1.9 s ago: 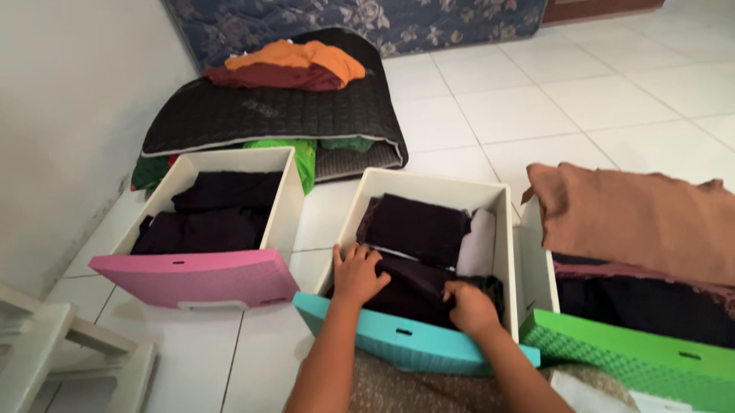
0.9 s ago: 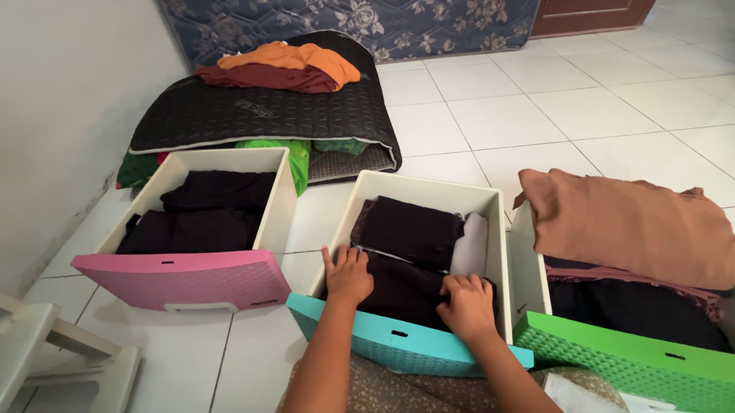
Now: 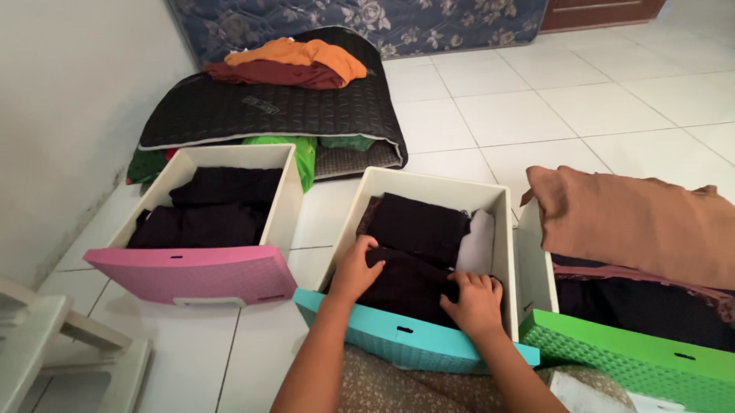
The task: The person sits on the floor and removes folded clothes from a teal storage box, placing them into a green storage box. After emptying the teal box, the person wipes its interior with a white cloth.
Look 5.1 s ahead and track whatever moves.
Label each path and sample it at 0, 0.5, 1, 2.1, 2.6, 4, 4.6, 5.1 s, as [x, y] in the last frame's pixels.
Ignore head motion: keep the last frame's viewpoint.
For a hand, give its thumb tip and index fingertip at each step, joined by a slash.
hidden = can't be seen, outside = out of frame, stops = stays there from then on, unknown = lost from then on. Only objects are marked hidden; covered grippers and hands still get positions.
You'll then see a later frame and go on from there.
folded black clothes: [410, 286] [409, 281] [410, 281] [409, 278] [433, 275] [675, 214] [657, 221] [679, 206]
left hand: [383, 263]/[373, 244] [379, 272]/[370, 256] [381, 270]/[355, 260] [388, 271]/[365, 257] [425, 290]/[425, 263] [596, 135]/[565, 157] [579, 169]/[561, 161] [586, 167]/[569, 166]
right hand: [444, 299]/[453, 275] [438, 303]/[440, 285] [435, 304]/[438, 287] [437, 305]/[439, 287] [428, 298]/[456, 223] outside [732, 218]/outside [606, 177]/[606, 154]

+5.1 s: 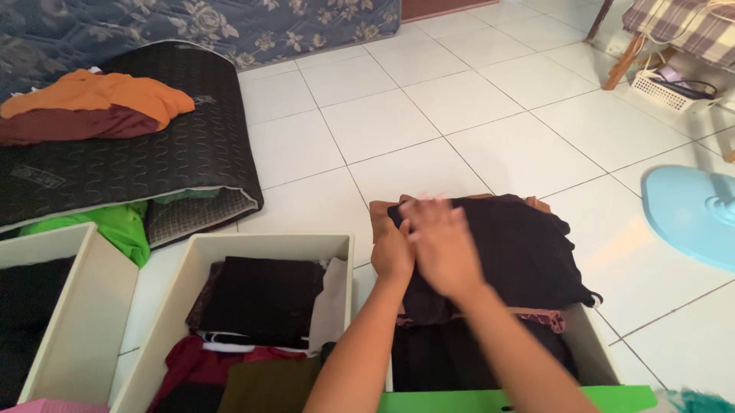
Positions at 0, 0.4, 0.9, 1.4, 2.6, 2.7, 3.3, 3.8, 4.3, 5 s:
folded black clothes: [494, 255] [478, 256] [489, 260] [476, 256] [474, 259] [475, 261] [482, 270] [483, 267] [486, 263] [469, 186]
left hand: [407, 217]/[393, 215] [398, 227]/[387, 233] [500, 244]/[498, 215] [373, 209]/[355, 191] [395, 246]/[384, 230] [386, 259]/[375, 242] [392, 271]/[388, 269] [403, 243]/[395, 244] [431, 231]/[426, 231] [430, 101]/[432, 92]
right hand: [417, 237]/[414, 209] [535, 232]/[549, 221] [487, 252]/[492, 220] [504, 246]/[510, 223] [555, 261]/[572, 248] [580, 271]/[601, 262] [476, 312]/[490, 276] [415, 315]/[435, 264] [431, 291]/[453, 245] [518, 224]/[522, 193]

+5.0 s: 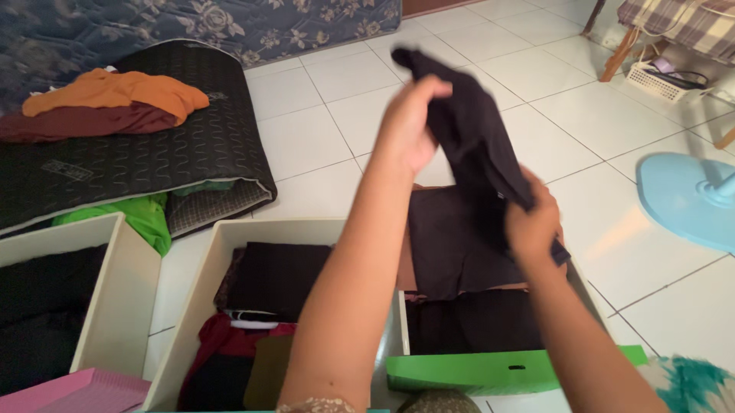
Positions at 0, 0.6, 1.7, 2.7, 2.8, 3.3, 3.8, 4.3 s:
folded black clothes: [477, 161] [488, 177] [476, 236] [473, 233] [471, 239] [484, 243] stops
olive and dark green folded clothes: [270, 372] [270, 372] [270, 372] [270, 372] [270, 372] [270, 372] [286, 387] [288, 382]
left hand: [443, 87]/[445, 79] [475, 89]/[477, 83] [418, 213]/[398, 202] [373, 215]/[363, 201] [355, 229]/[345, 215] [264, 292]/[253, 270] [278, 357]/[259, 346] [282, 372]/[269, 337]
right hand: [519, 196]/[522, 168] [501, 198]/[503, 191] [546, 229]/[563, 218] [484, 232]/[491, 207] [483, 234]/[491, 208] [363, 278]/[360, 237] [322, 370]/[315, 344] [322, 369]/[315, 339]

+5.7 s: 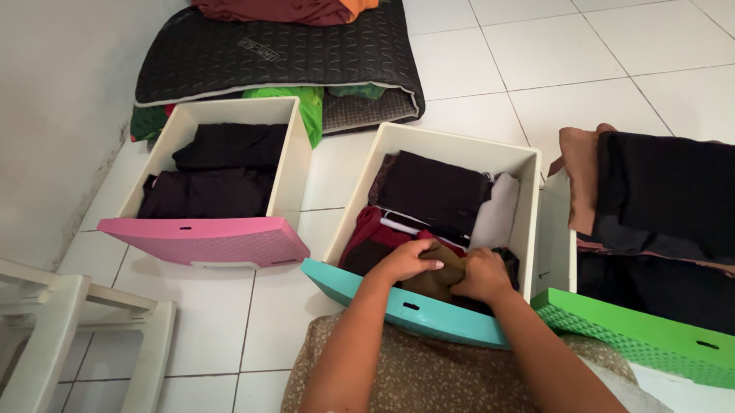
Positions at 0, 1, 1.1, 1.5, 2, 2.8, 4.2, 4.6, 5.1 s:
olive and dark green folded clothes: [438, 272] [477, 225] [486, 231] [512, 239] [545, 247] [669, 300] [675, 323] [700, 314] outside
left hand: [442, 265]/[442, 246] [390, 203]/[443, 205] [434, 209]/[446, 205] [466, 231]/[476, 210] [523, 248]/[512, 210] [525, 240]/[528, 229] [550, 268]/[527, 257] [680, 274]/[615, 260] [689, 246]/[681, 224]
right hand: [456, 292]/[458, 266] [496, 208]/[493, 204] [505, 211]/[505, 200] [540, 245]/[536, 211] [538, 255]/[575, 203] outside outside/[719, 316] [702, 291]/[653, 278] outside

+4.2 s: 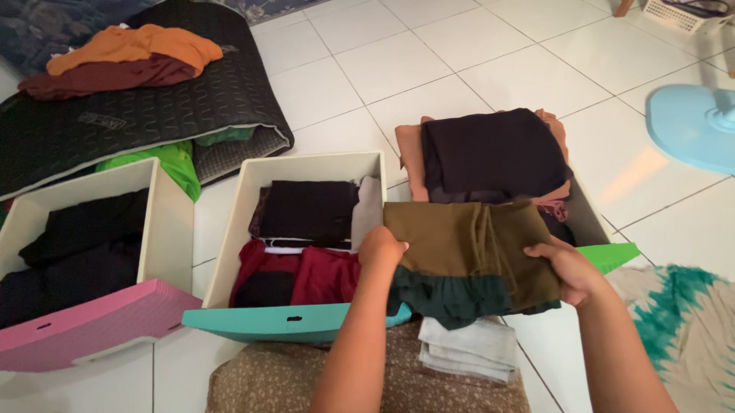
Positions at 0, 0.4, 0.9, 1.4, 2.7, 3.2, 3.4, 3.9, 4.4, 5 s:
olive and dark green folded clothes: [471, 255] [463, 241] [507, 191] [535, 186] [472, 207] [463, 231] [463, 231] [463, 231] [463, 231] hidden
magenta satin cloth: [327, 276] [327, 276] [327, 276] [327, 276] [327, 276] [341, 279] [340, 277] [332, 233] [482, 172] [471, 222]
left hand: [406, 244]/[390, 241] [475, 217]/[444, 221] [463, 194]/[464, 179] [438, 176]/[458, 174] [450, 232]/[457, 225] [303, 266]/[302, 271] [306, 275]/[306, 279] [331, 212]/[328, 201] [430, 177]/[431, 163] [362, 238]/[357, 231]
right hand: [530, 249]/[520, 239] [487, 224]/[463, 226] [604, 220]/[537, 210] [563, 207]/[554, 198] [490, 225]/[479, 201] [360, 274]/[350, 263] [361, 281]/[355, 273] [370, 240]/[385, 214] [529, 186]/[525, 175] [465, 205]/[491, 172]

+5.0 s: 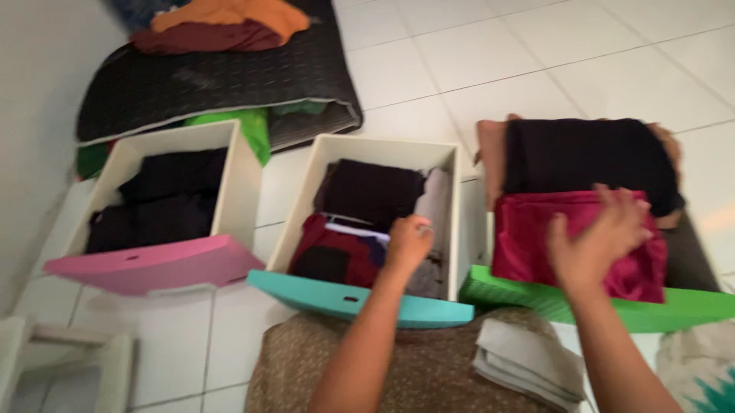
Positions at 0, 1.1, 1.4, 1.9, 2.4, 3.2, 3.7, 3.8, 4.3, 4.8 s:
magenta satin cloth: [574, 243] [540, 241] [540, 241] [540, 241] [540, 241] [540, 241] [540, 241] [540, 241] [540, 241] hidden
maroon and black garment: [330, 257] [328, 247] [334, 248] [327, 247] [327, 241] [421, 162] [596, 219] [579, 222] stops
left hand: [429, 231]/[424, 223] [345, 254]/[345, 240] [327, 255]/[342, 235] [350, 259]/[335, 247] [338, 261]/[329, 231] [418, 186]/[433, 147] [602, 226]/[622, 213] [596, 255]/[625, 239] [575, 244]/[554, 210] [571, 255]/[559, 221]
right hand: [558, 220]/[603, 189] [393, 271]/[395, 270] [395, 271]/[397, 270] [395, 270]/[396, 268] [394, 270]/[396, 268] [527, 228]/[522, 212] [675, 229]/[638, 224] [657, 231]/[623, 230] [600, 230]/[598, 235] [596, 213]/[580, 215]

